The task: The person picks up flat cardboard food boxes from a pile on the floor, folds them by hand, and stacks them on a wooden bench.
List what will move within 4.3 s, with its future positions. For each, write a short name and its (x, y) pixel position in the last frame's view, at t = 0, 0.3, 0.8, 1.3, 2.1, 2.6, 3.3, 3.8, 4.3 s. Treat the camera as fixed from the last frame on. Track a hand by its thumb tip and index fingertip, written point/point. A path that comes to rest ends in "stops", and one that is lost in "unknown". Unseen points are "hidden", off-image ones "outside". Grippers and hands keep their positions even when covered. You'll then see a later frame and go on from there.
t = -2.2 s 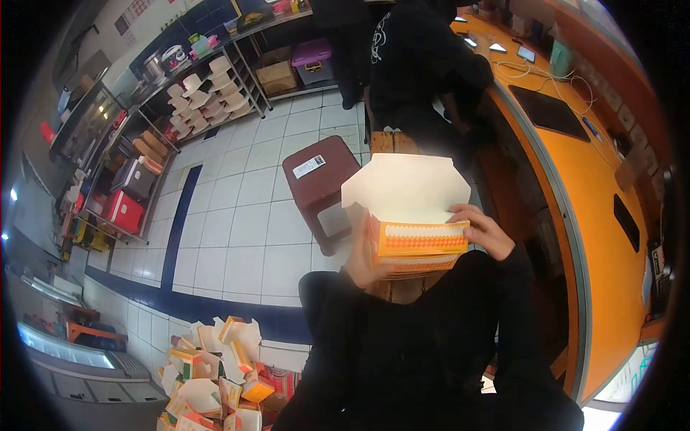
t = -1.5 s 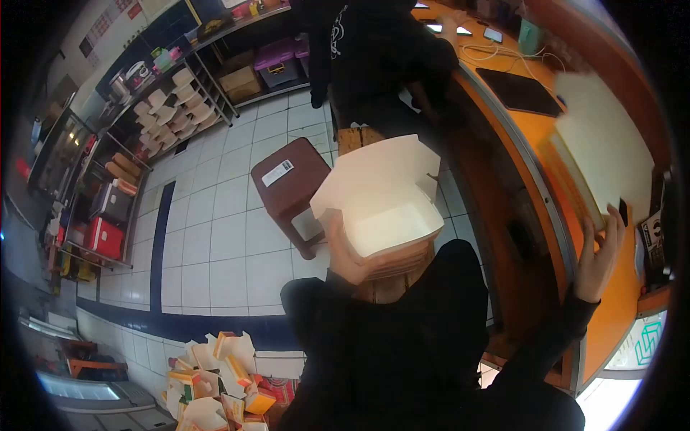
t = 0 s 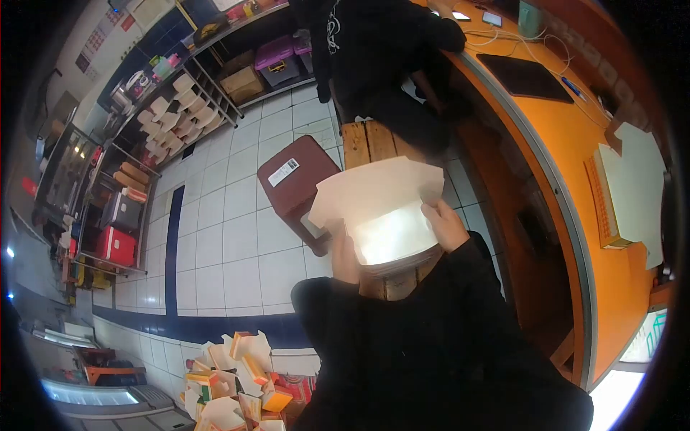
orange and white cardboard food box: (627, 194) (627, 194) (627, 194) (627, 194) (590, 148) (391, 206) (387, 208) (388, 215) (388, 216)
right hand: (425, 203)/(425, 201) (421, 202)/(425, 194) (424, 197)/(427, 201) (462, 197)/(471, 195) (596, 212)/(599, 234) (427, 206)/(438, 201) (428, 197)/(427, 189) (423, 195)/(425, 185) (422, 191)/(426, 189)

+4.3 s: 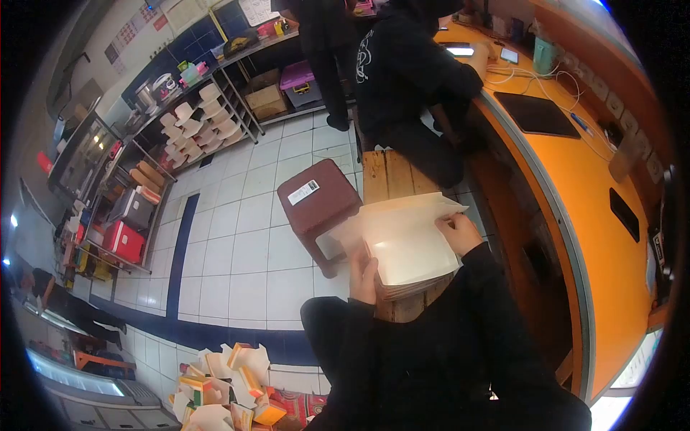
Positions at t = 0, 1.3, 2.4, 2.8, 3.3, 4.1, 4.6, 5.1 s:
orange and white cardboard food box: (403, 241) (420, 222) (420, 222) (420, 222) hidden hidden hidden hidden
orange and white cardboard food box: hidden hidden outside (300, 291) (425, 239) (406, 228) stops
left hand: (372, 258)/(366, 244) (301, 383)/(294, 384) outside (345, 347)/(357, 334) (447, 297)/(465, 281) (370, 254)/(369, 239) (374, 255)/(370, 242) (376, 256)/(367, 242)
right hand: (438, 219)/(441, 217) (487, 234)/(493, 228) (484, 277)/(489, 267) (356, 310)/(355, 273) (474, 239)/(471, 224) (453, 217)/(449, 214) (449, 221)/(449, 212) (449, 213)/(444, 208)

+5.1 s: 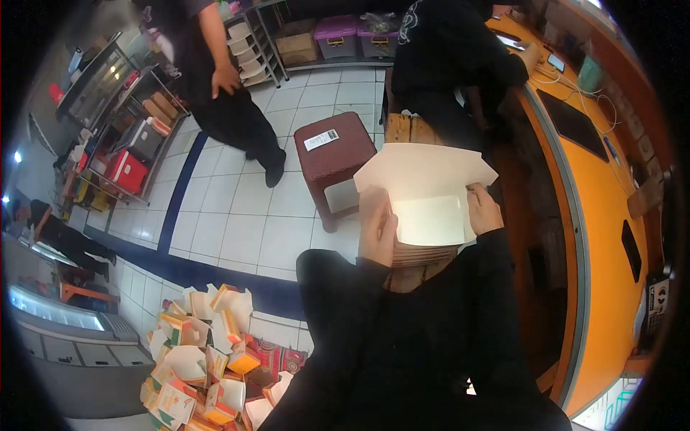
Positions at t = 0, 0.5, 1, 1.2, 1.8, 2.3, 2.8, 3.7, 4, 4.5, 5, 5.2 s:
orange and white cardboard food box: hidden hidden (245, 423) (245, 423) (249, 412) (225, 375) (292, 311) (432, 187) (433, 189) (428, 189) (422, 194) (423, 185)
left hand: (393, 215)/(385, 198) (393, 215)/(388, 202) (296, 280)/(289, 274) (276, 344)/(272, 344) (284, 404)/(279, 410) (223, 387)/(218, 382) (245, 325)/(244, 285) (381, 208)/(385, 202) (391, 205)/(389, 193) (392, 211)/(386, 195) (390, 207)/(377, 191) (386, 212)/(373, 196)
right hand: (473, 189)/(469, 184) (468, 189)/(468, 192) (478, 183)/(479, 180) (507, 196)/(510, 192) (563, 233)/(566, 230) (427, 290)/(428, 278) (356, 300)/(371, 252) (473, 172)/(469, 175) (473, 176)/(469, 177) (473, 178)/(466, 181) (466, 173)/(468, 170) (469, 167)/(466, 171)

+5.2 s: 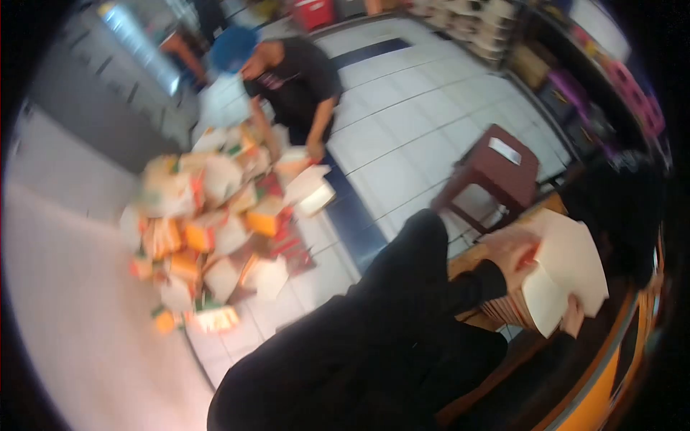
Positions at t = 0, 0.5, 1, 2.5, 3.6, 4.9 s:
orange and white cardboard food box: hidden hidden hidden (507, 301) (563, 274) (570, 275)
left hand: (535, 260)/(536, 242) (528, 263)/(525, 243) (302, 231)/(297, 229) (508, 243)/(540, 242) (547, 251)/(545, 245) (555, 259)/(548, 241)
right hand: (572, 292)/(566, 291) (570, 291)/(572, 293) (573, 317)/(575, 321) (535, 317)/(531, 289) (582, 307)/(580, 298) (578, 297)/(571, 298)

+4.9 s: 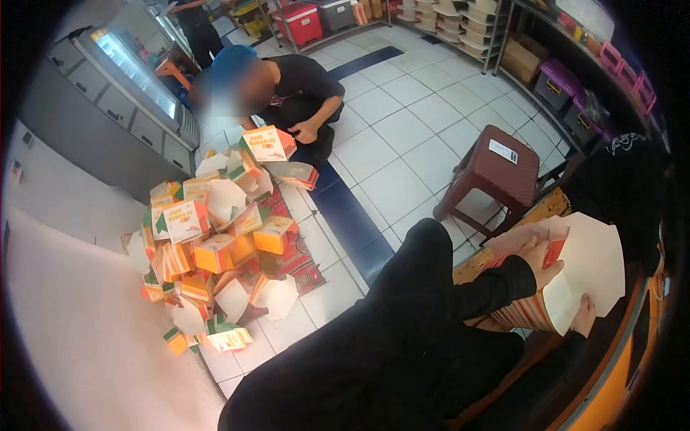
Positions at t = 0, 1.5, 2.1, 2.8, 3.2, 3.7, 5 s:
orange and white cardboard food box: (276, 295) (276, 295) (276, 295) (276, 295) (276, 295) (281, 272) (581, 262)
left hand: (557, 260)/(549, 242) (551, 246)/(544, 237) (443, 252)/(443, 246) (320, 268)/(312, 264) (273, 301)/(267, 298) (272, 283)/(264, 278) (550, 241)/(549, 233)
right hand: (587, 292)/(579, 294) (582, 312)/(577, 310) (519, 333)/(516, 332) (523, 335)/(526, 335) (544, 376)/(550, 373) (527, 400)/(529, 399) (602, 292)/(599, 284)

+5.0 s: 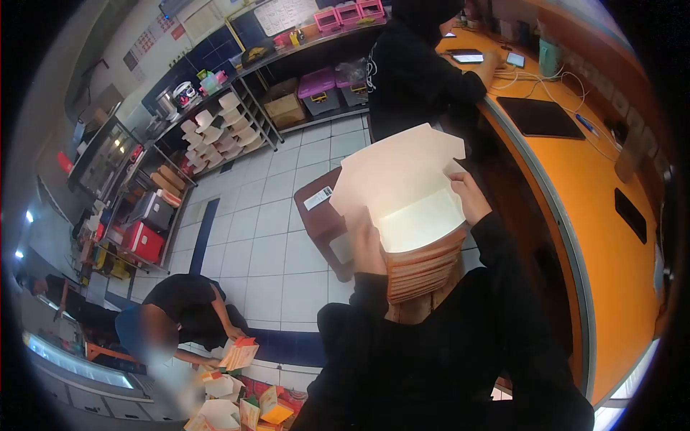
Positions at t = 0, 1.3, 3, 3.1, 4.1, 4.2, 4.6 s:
orange and white cardboard food box: (408, 196) (412, 206) (397, 210) (397, 210) hidden hidden hidden
orange and white cardboard food box: outside outside outside (215, 419) (397, 188) (398, 189) (400, 194)
left hand: (366, 227)/(367, 219) (375, 242)/(357, 225) outside outside (360, 228)/(359, 221) (359, 227)/(359, 223) (366, 226)/(363, 219)
right hand: (452, 177)/(447, 175) (447, 198)/(453, 196) (425, 318)/(422, 313) (370, 339)/(369, 327) (445, 170)/(436, 169) (444, 173)/(436, 172) (447, 182)/(444, 189)

